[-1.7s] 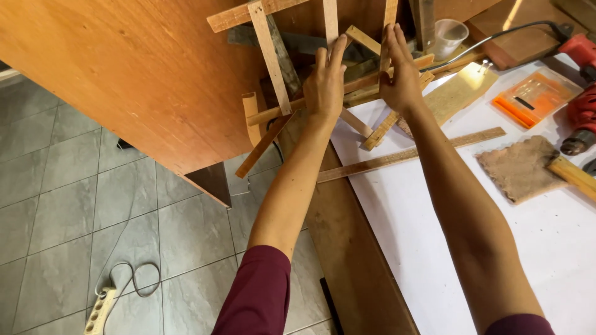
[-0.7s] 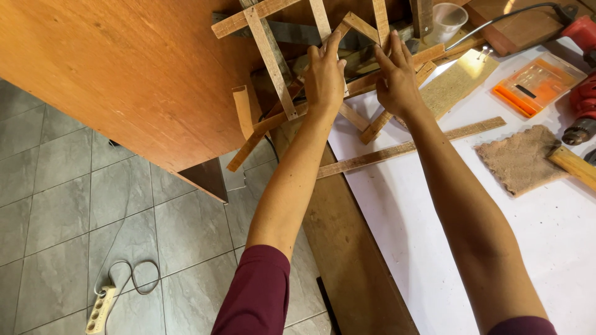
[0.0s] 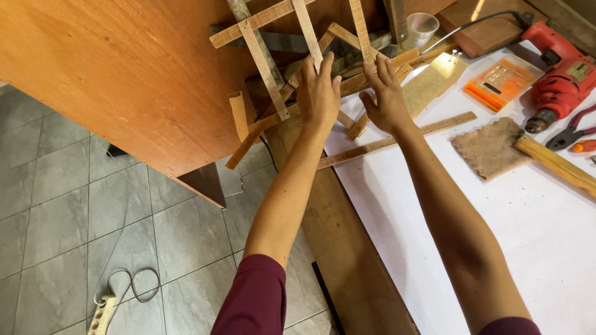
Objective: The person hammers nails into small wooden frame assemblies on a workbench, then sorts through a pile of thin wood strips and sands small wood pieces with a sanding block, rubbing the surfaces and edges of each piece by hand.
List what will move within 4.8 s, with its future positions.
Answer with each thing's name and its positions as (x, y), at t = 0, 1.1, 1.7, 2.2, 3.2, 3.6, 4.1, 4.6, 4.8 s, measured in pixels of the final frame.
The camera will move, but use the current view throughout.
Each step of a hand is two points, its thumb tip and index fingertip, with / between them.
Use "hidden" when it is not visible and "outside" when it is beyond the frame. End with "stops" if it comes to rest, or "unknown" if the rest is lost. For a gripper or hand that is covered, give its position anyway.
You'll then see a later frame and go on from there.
ladder-like wooden frame assembly: (307, 51) (350, 99) hidden hidden hidden hidden hidden hidden hidden
left hand: (337, 77)/(328, 51) (521, 250)/(547, 232) outside outside outside outside outside outside outside
right hand: (363, 95)/(364, 61) (522, 254)/(551, 232) outside outside outside outside outside outside outside

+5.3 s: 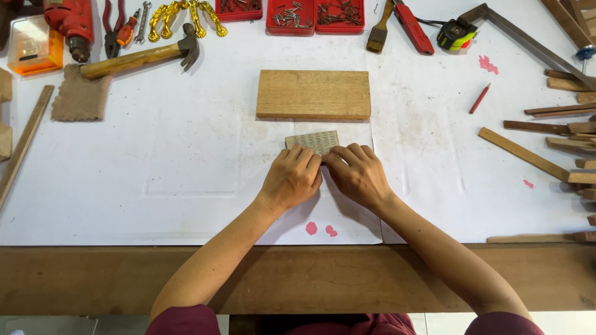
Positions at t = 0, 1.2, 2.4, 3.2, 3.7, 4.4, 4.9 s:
left hand: (314, 167)/(313, 164) outside outside (592, 147)/(592, 138) outside outside outside
right hand: (331, 167)/(326, 156) outside outside outside outside outside outside

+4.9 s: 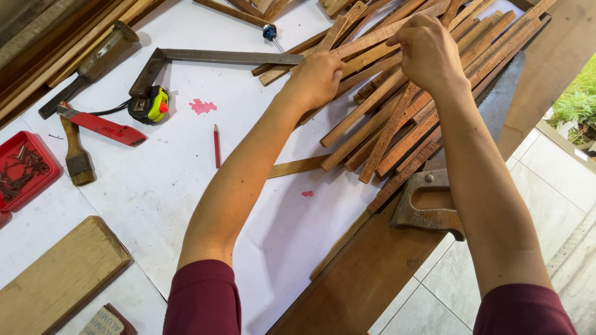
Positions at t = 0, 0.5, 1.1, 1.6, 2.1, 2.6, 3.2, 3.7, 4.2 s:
folded sandpaper: (107, 323) (107, 323) (107, 323) (107, 323) (107, 323) (87, 318) (22, 295) (13, 288) (5, 295)
short flat wood strip: hidden (363, 58) (280, 92) (162, 197) (100, 293) (94, 288) (48, 290) (36, 287) (15, 301)
long reddish wood strip: (391, 32) (417, 23) (410, 37) (410, 37) hidden hidden hidden hidden hidden
left hand: (342, 73)/(347, 71) (344, 73)/(344, 67) (263, 98)/(272, 83) (144, 208)/(151, 195) (80, 324)/(48, 325) (111, 332)/outside (57, 302)/(1, 309) (54, 296)/outside (33, 310)/outside
right hand: (403, 42)/(392, 44) (382, 57)/(371, 52) (296, 97)/(277, 76) (178, 201)/(141, 195) (118, 292)/(82, 295) (114, 286)/(81, 283) (56, 295)/(32, 291) (49, 292)/(22, 286) (25, 302)/outside

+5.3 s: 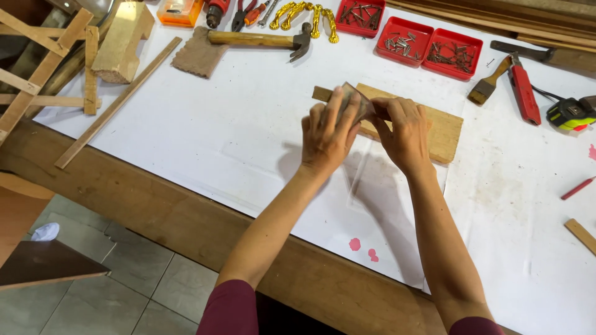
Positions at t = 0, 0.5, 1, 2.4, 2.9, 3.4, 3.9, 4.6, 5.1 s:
folded sandpaper: (354, 102) (310, 92) (240, 90) (141, 129) (104, 135) (141, 133) (146, 115) (222, 92) (289, 89)
short flat wood strip: (371, 108) (334, 99) (279, 95) (177, 120) (165, 124) (175, 125) (204, 109) (266, 98) (313, 95)
left hand: (358, 126)/(354, 96) (321, 108)/(309, 82) (276, 111)/(259, 85) (180, 135)/(149, 116) (149, 141)/(116, 125) (182, 142)/(156, 122) (187, 124)/(160, 104) (251, 110)/(234, 87) (314, 111)/(304, 84)
right hand: (370, 116)/(375, 104) (338, 107)/(337, 94) (287, 105)/(285, 90) (185, 126)/(176, 115) (172, 133)/(163, 118) (181, 132)/(172, 122) (209, 118)/(201, 105) (271, 106)/(264, 85) (320, 113)/(305, 78)

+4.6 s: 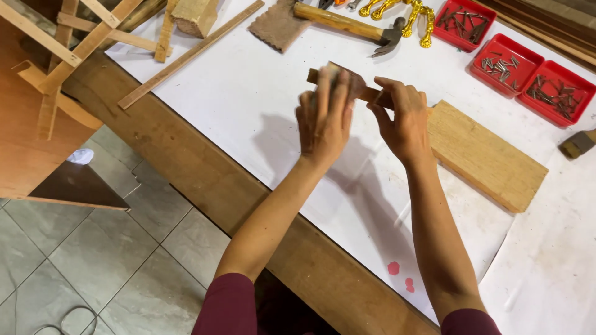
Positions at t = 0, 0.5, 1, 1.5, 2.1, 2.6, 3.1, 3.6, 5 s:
folded sandpaper: (342, 82) (412, 99) (440, 112) (467, 126) (491, 135) (507, 147) (572, 188) (585, 206) outside
short flat wood strip: (371, 95) (423, 106) (467, 109) (450, 112) (462, 118) (489, 129) (538, 162) (566, 188) outside
left hand: (347, 103)/(342, 74) (417, 123)/(421, 92) (435, 116)/(441, 87) (428, 111)/(440, 89) (431, 121)/(448, 110) (464, 132)/(485, 123) (499, 152)/(519, 147) (533, 182)/(552, 177) outside
right hand: (371, 105)/(377, 81) (420, 126)/(427, 85) (435, 138)/(460, 97) (450, 135)/(481, 107) (473, 143)/(486, 117) (487, 153)/(501, 129) (553, 194)/(571, 169) (563, 209)/(584, 185) outside

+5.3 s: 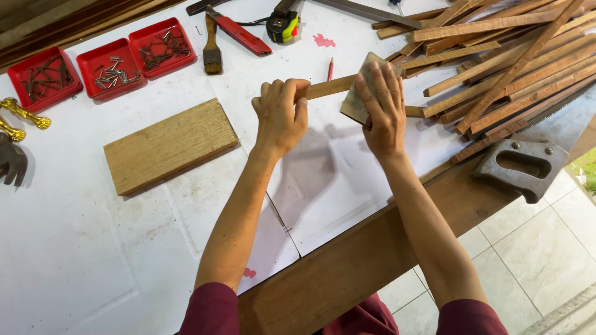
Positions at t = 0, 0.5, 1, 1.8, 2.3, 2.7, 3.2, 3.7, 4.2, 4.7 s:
folded sandpaper: (370, 88) (382, 90) (419, 90) (384, 89) (376, 82) (331, 93) (312, 90) (246, 112) (217, 125) (178, 151)
short flat wood strip: (333, 87) (369, 83) (386, 79) (369, 82) (344, 79) (322, 87) (275, 98) (233, 109) (186, 138) (158, 157)
left hand: (307, 101)/(312, 88) (350, 93)/(354, 77) (360, 82)/(363, 82) (348, 82)/(348, 84) (323, 89)/(322, 84) (305, 96)/(304, 95) (256, 109)/(252, 110) (217, 125)/(214, 125) (170, 153)/(166, 156) (150, 173)/(143, 178)
right hand: (369, 99)/(358, 75) (382, 101)/(368, 78) (408, 97)/(412, 74) (380, 95)/(376, 73) (365, 94)/(364, 69) (337, 104)/(317, 80) (314, 102)/(295, 79) (248, 120)/(224, 104) (213, 140)/(193, 119) (182, 160)/(153, 149)

